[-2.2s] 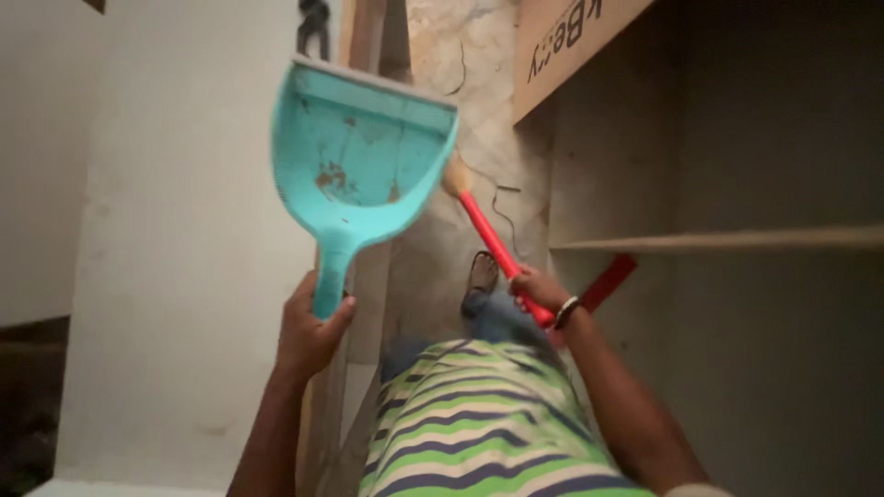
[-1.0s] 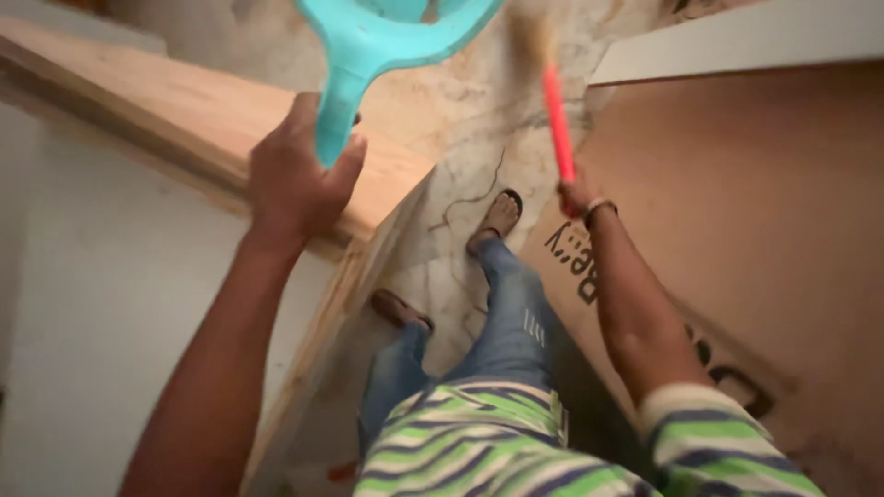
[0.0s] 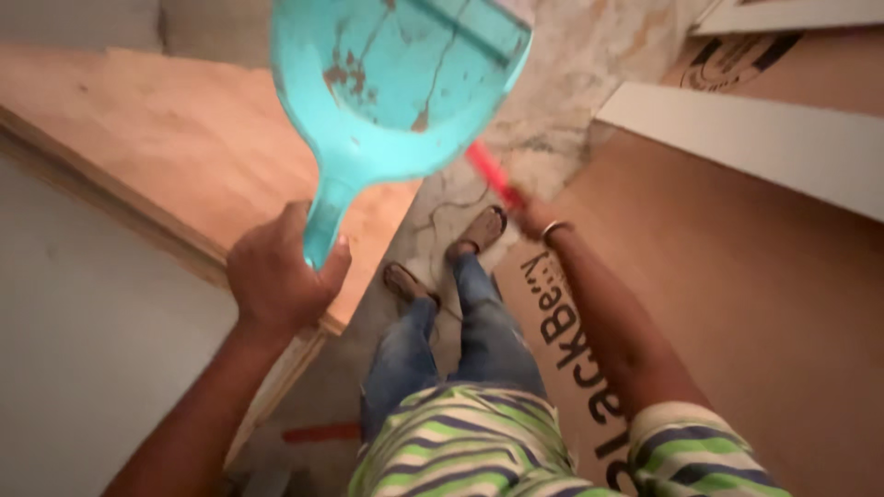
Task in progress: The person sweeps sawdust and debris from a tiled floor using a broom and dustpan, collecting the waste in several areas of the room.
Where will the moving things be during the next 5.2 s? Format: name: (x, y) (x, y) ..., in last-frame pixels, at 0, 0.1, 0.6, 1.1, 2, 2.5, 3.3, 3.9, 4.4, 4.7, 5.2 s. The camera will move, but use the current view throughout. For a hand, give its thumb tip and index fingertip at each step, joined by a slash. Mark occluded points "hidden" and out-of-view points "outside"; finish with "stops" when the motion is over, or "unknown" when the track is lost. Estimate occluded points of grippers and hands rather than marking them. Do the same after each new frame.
turquoise plastic dustpan: (389, 83) (395, 76) (372, 35) (382, 50) outside outside outside outside outside outside outside
red-handled grass broom: (481, 159) (459, 187) (546, 128) outside outside (359, 5) outside outside outside outside outside
left hand: (342, 239)/(316, 219) (347, 234)/(323, 215) (349, 239)/(327, 219) (369, 264)/(351, 245) (286, 34)/(297, 50) outside outside outside outside outside outside
right hand: (511, 209)/(511, 190) (499, 230)/(501, 208) (546, 146)/(554, 124) (580, 4)/(586, 7) outside (456, 14)/(468, 13) outside outside outside outside outside

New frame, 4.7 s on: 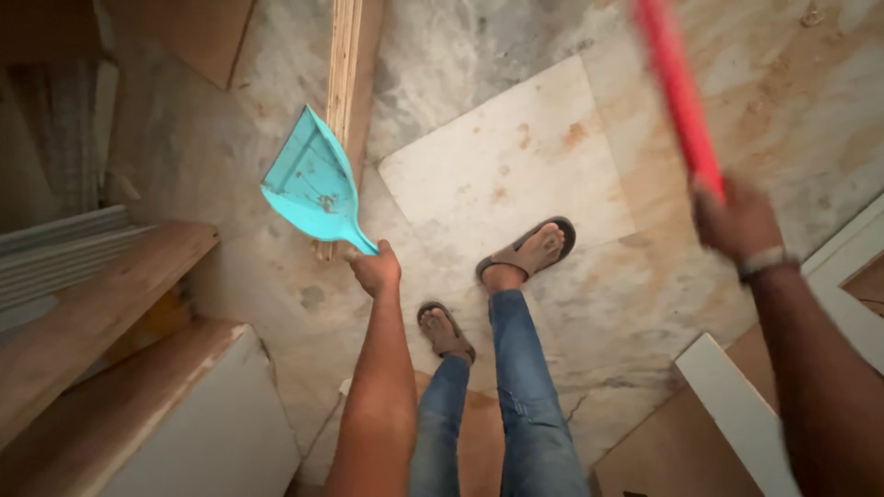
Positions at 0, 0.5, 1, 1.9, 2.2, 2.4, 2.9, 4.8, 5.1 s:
red-handled grass broom: (666, 55) (613, 247) (816, 25) (524, 153) outside (677, 269) (577, 155) (634, 291) (709, 184)
left hand: (383, 242)/(351, 252) (412, 259)/(371, 248) (604, 190)/(587, 177) (390, 160)/(369, 168) (471, 178)/(467, 178) (463, 251)/(454, 242) (400, 212)/(395, 210) (487, 308)/(481, 307) (462, 283)/(441, 278)
right hand: (694, 181)/(700, 192) (749, 391)/(758, 382) (759, 179)/(725, 199) (438, 155)/(435, 162) (608, 66)/(606, 62) (573, 235)/(567, 235) (445, 149)/(449, 154) (547, 279)/(534, 278) (556, 283)/(569, 255)

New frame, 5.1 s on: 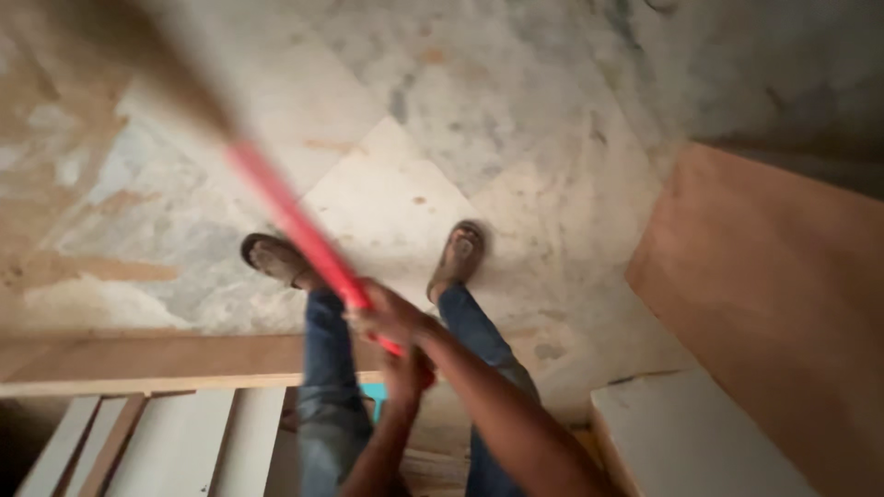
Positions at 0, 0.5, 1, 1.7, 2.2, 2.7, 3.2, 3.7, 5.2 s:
red-handled grass broom: (265, 182) (308, 184) (204, 216) outside outside outside outside outside outside
left hand: (411, 335)/(415, 345) (321, 331)/(326, 341) (164, 392)/(170, 377) (58, 275)/(74, 276) outside outside outside outside outside
right hand: (350, 319)/(345, 289) (292, 289)/(296, 281) (172, 326)/(180, 315) (24, 216)/(36, 205) outside outside outside outside outside

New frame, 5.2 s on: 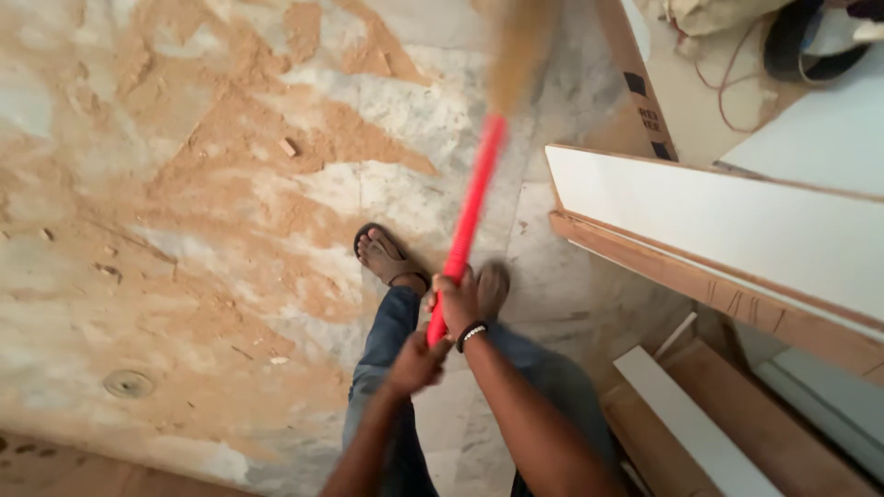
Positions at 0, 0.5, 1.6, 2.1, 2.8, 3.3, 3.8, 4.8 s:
red-handled grass broom: (485, 159) (284, 91) outside outside outside outside outside outside
left hand: (449, 339)/(445, 340) (428, 240)/(431, 245) (544, 207)/(538, 209) (412, 67)/(417, 90) (560, 103)/(552, 113) (331, 24)/(352, 67) outside outside
right hand: (437, 277)/(444, 267) (357, 209)/(353, 187) (496, 150)/(495, 139) outside (470, 56)/(463, 50) (333, 15)/(335, 28) outside outside

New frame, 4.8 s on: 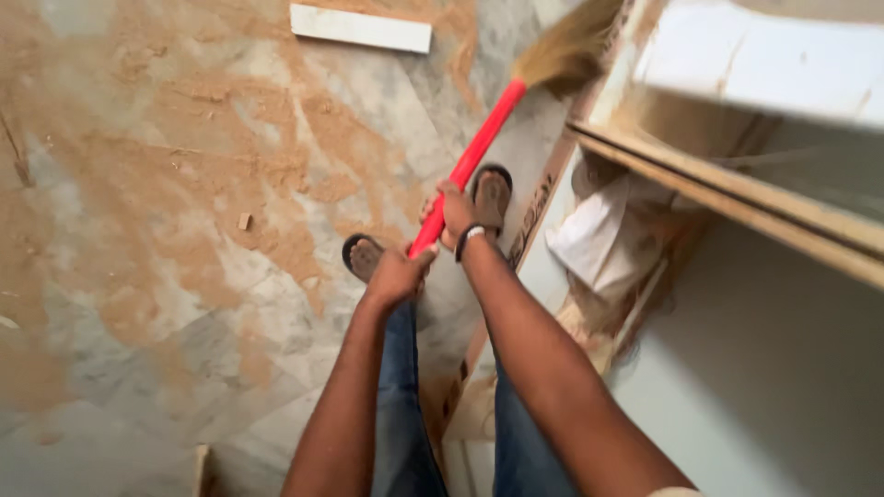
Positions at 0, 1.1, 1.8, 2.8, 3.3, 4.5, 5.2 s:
red-handled grass broom: (497, 116) (401, 25) outside (420, 103) (321, 176) (337, 369) (170, 139)
left hand: (433, 250)/(427, 259) (515, 167)/(500, 172) (413, 370)/(412, 368) (436, 357)/(429, 361) (494, 287)/(488, 287) (386, 347)/(387, 344) (357, 372)/(359, 371)
right hand: (441, 183)/(440, 193) (407, 84)/(433, 99) outside (520, 119)/(546, 101) (441, 212)/(455, 207) (389, 337)/(387, 314) (278, 181)/(294, 188)

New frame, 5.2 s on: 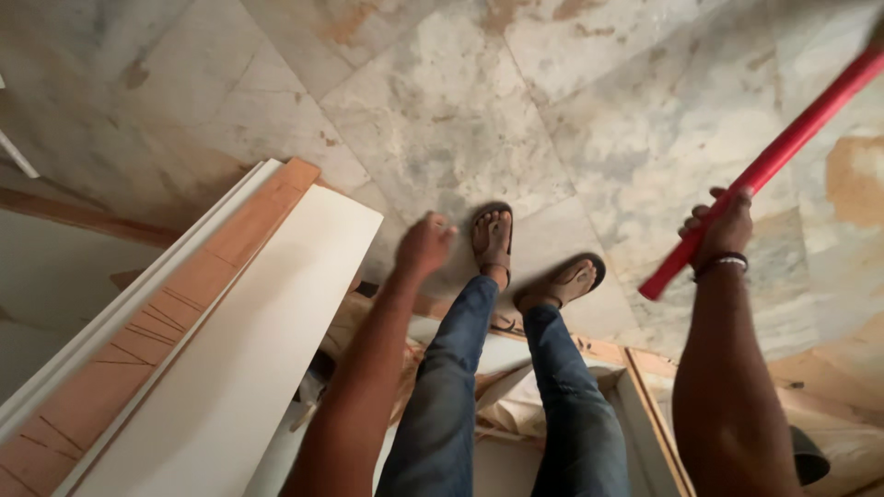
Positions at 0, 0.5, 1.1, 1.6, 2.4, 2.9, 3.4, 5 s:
red-handled grass broom: (833, 99) (377, 158) outside (412, 37) outside outside outside outside
left hand: (454, 228)/(439, 220) (473, 211)/(497, 211) (696, 221)/(677, 222) (566, 182)/(574, 190) (661, 73)/(637, 90) (520, 110)/(519, 111) outside outside
right hand: (739, 189)/(709, 191) (474, 221)/(475, 202) (749, 147)/(734, 143) (500, 163)/(500, 149) (690, 26)/(670, 26) (453, 59)/(458, 61) outside outside

